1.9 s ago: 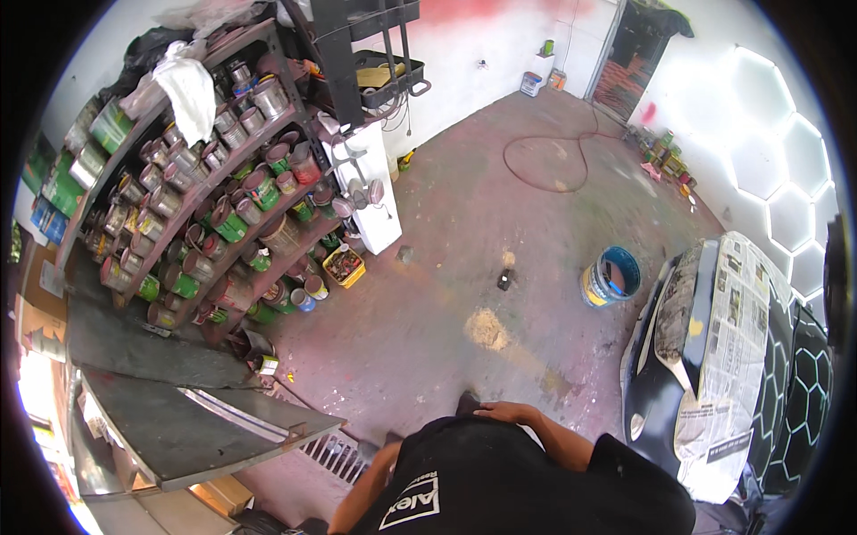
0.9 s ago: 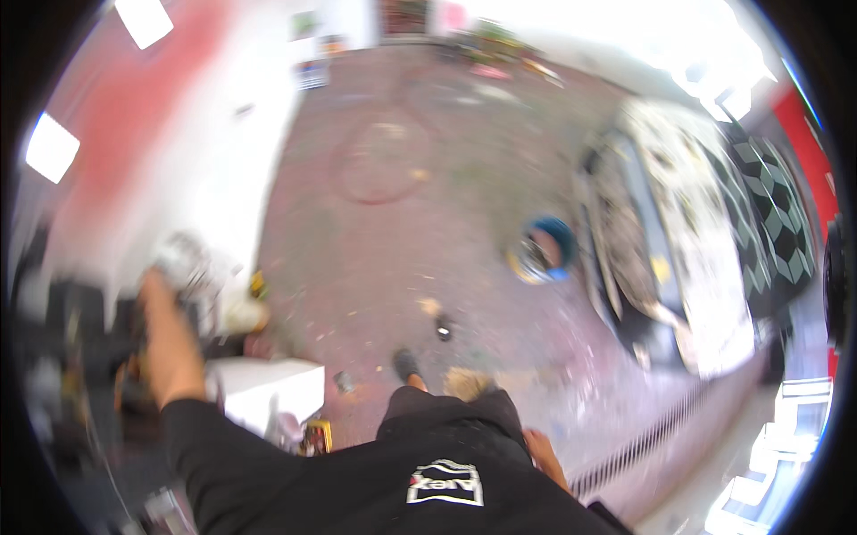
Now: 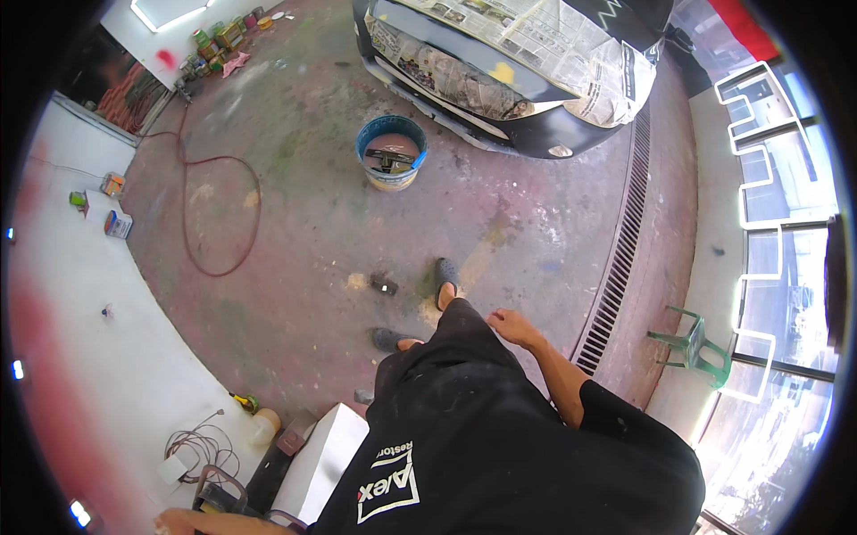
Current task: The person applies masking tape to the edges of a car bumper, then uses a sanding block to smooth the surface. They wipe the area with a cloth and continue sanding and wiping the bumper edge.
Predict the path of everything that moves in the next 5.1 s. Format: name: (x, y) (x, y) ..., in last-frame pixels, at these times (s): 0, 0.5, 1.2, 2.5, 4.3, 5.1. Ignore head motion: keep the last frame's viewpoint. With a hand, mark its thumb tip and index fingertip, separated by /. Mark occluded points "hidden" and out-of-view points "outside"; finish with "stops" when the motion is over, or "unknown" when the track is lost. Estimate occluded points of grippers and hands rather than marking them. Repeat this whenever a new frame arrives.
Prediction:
masking tape roll: hidden (410, 234) (377, 218) (316, 244) (424, 101) (469, 157)
blue bucket: (391, 151) (391, 151) (391, 151) (334, 163) (361, 91) hidden
left hand: (145, 525)/(152, 531) (404, 266)/(379, 241) (391, 237)/(390, 221) (352, 225)/(337, 246) (422, 116)/(421, 102) (464, 161)/(473, 155)
right hand: (486, 318)/(490, 323) (441, 237)/(429, 228) (444, 214)/(443, 219) (327, 155)/(329, 162) (426, 108)/(428, 106) (478, 162)/(479, 162)

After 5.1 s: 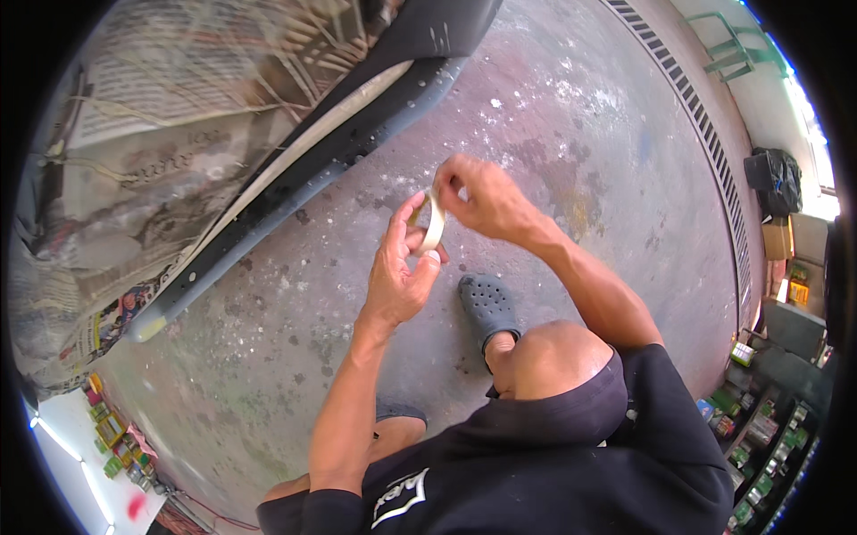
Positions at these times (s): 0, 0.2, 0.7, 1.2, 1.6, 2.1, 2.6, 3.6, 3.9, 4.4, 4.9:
masking tape roll: (428, 225) (414, 239) (420, 306) (418, 323) stops
strip of masking tape: hidden (438, 208) (480, 198) (417, 165) (414, 107) (403, 66) (402, 65) (402, 65) (394, 77) (388, 79) (387, 79)
left hand: (430, 241)/(417, 197) (429, 237)/(424, 220) (458, 312)/(452, 289) (427, 170)/(400, 150) (414, 115)/(403, 124) (406, 69)/(403, 83) (410, 66)/(404, 76) (406, 67)/(404, 82) (391, 90)/(388, 107) (389, 93)/(384, 110) (382, 93)/(378, 112)
right hand: (446, 194)/(447, 188) (465, 188)/(472, 182) (495, 190)/(497, 187) (442, 162)/(444, 154) (433, 108)/(433, 100) (438, 91)/(432, 70) (426, 86)/(413, 62) (429, 85)/(411, 60) (426, 85)/(409, 62) (406, 74)/(409, 66) (413, 70)/(417, 70)

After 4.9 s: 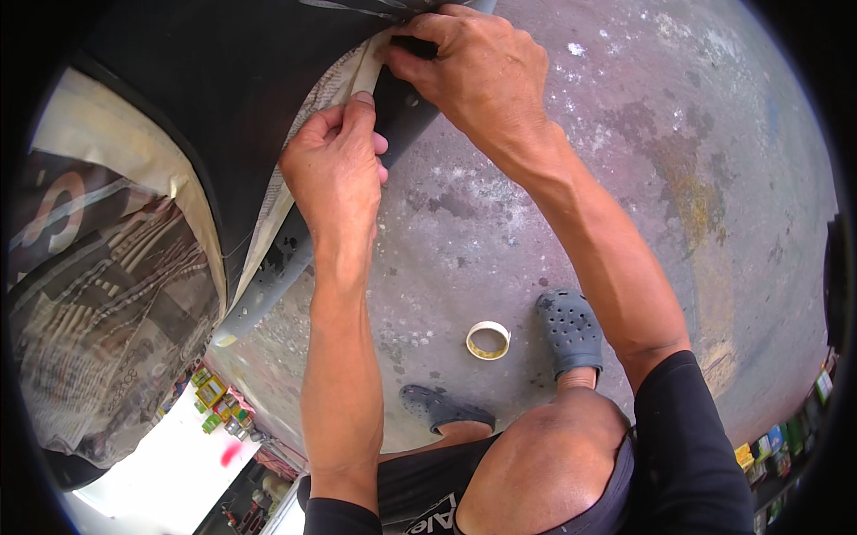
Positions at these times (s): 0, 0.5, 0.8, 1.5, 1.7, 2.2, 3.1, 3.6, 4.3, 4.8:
masking tape roll: (487, 341) (487, 341) (487, 341) (487, 341) (487, 341) (487, 341) (487, 341) (487, 341) (506, 317) (355, 325)
strip of masking tape: (367, 70) (367, 69) (364, 71) (367, 68) (365, 69) (360, 79) (357, 81) (365, 87) hidden hidden
left hand: (367, 94)/(375, 117) (359, 96)/(365, 115) (355, 100)/(358, 119) (354, 100)/(356, 117) (350, 100)/(349, 120) (358, 142)/(348, 125) (382, 142)/(364, 97) (356, 201)/(348, 171) (533, 337)/(520, 322) (380, 316)/(380, 310)
right hand: (401, 44)/(413, 38) (395, 54)/(413, 41) (395, 59)/(414, 40) (385, 66)/(406, 38) (383, 74)/(406, 38) (387, 71)/(407, 39) (391, 52)/(398, 38) (373, 97)/(382, 77) (468, 281)/(477, 251) (375, 400)/(376, 387)

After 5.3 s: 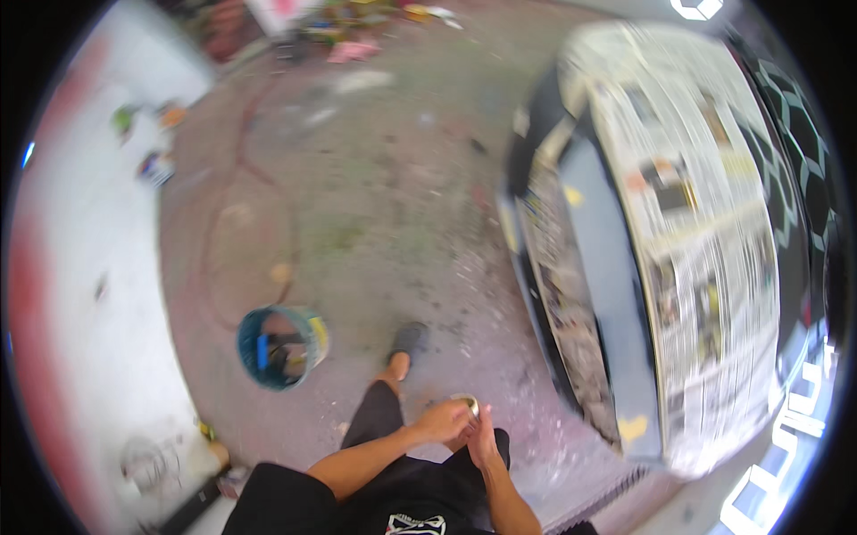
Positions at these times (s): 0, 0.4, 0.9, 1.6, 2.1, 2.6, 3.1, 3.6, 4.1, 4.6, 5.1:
masking tape roll: (466, 407) (390, 465) outside hidden hidden hidden hidden hidden hidden hidden hidden
dark sanding block: hidden hidden hidden (225, 377) (278, 343) (278, 343) (241, 312) (382, 233) (489, 242) (524, 254) (509, 215)
left hand: (472, 414)/(470, 417) (399, 465)/(401, 462) outside (185, 455)/(184, 451) (285, 343)/(281, 339) (278, 346)/(280, 337) (235, 316)/(233, 318) (382, 247)/(380, 245) (489, 249)/(486, 240) (538, 259)/(529, 239) (528, 229)/(519, 209)
right hand: (488, 405)/(466, 402) (484, 421)/(487, 420) (464, 410)/(472, 416) (330, 469)/(347, 458) (341, 477)/(380, 467) (344, 471)/(383, 467) (309, 475)/(330, 459) (388, 417)/(392, 425) (493, 327)/(500, 318) (493, 332)/(499, 322) (488, 329)/(495, 316)

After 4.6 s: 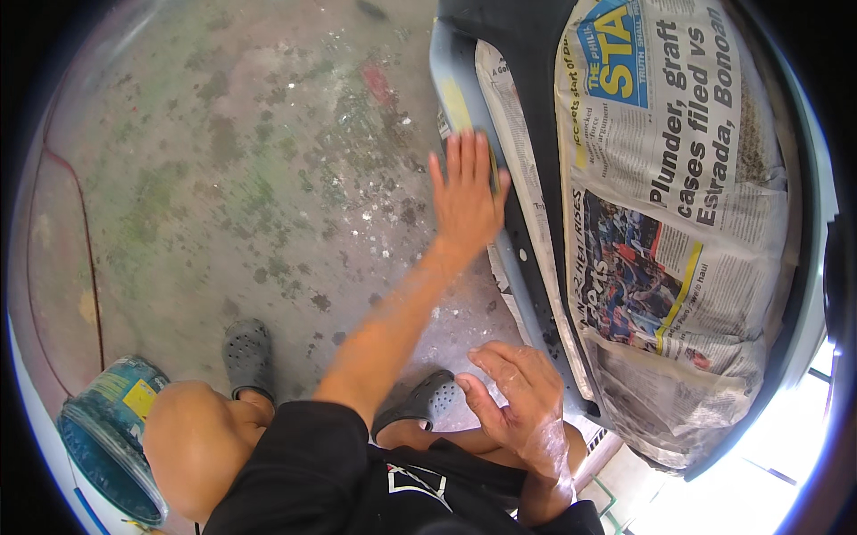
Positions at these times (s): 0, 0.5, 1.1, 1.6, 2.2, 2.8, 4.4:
dark sanding block: (475, 167) (428, 89) (441, 86) (437, 59) (448, 99) (467, 160) (473, 198)
left hand: (503, 174)/(477, 135) (474, 114)/(448, 78) (468, 101)/(464, 72) (459, 75)/(461, 46) (481, 114)/(462, 77) (502, 163)/(480, 123) (504, 195)/(486, 153)
right hand: (463, 381)/(478, 360) (453, 384)/(468, 357) (469, 381)/(489, 350) (465, 382)/(483, 348) (469, 389)/(490, 357) (476, 405)/(494, 375) (474, 416)/(492, 385)

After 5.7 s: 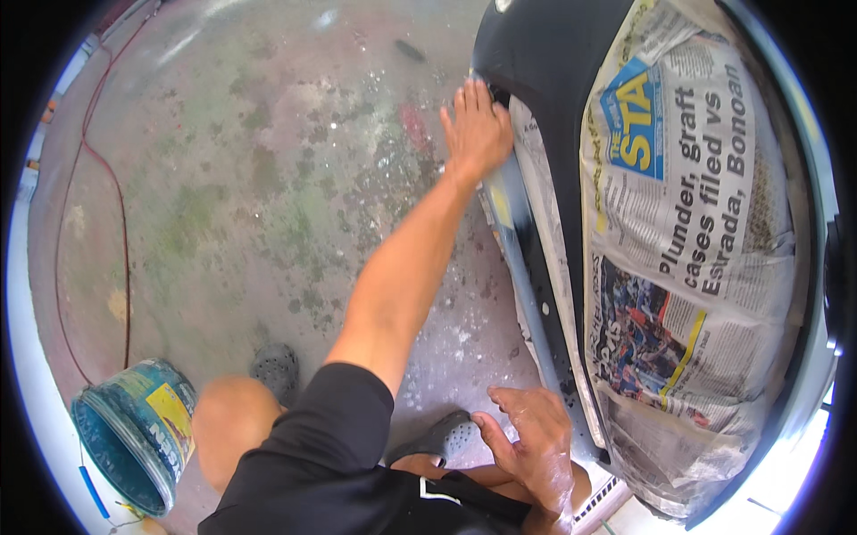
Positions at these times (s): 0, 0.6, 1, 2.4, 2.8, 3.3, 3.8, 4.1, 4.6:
dark sanding block: (479, 102) (476, 98) (474, 98) (494, 197) (497, 223) (476, 154) (472, 143) (495, 213) (475, 139)
left hand: (495, 103)/(473, 77) (498, 101)/(472, 73) (494, 101)/(468, 74) (518, 209)/(505, 166) (520, 220)/(500, 179) (512, 172)/(485, 136) (506, 162)/(482, 125) (520, 223)/(502, 181) (510, 158)/(486, 123)
right hand: (479, 421)/(497, 395) (482, 421)/(497, 399) (483, 424)/(501, 402) (470, 461)/(490, 431) (474, 458)/(494, 427) (469, 455)/(487, 423) stops

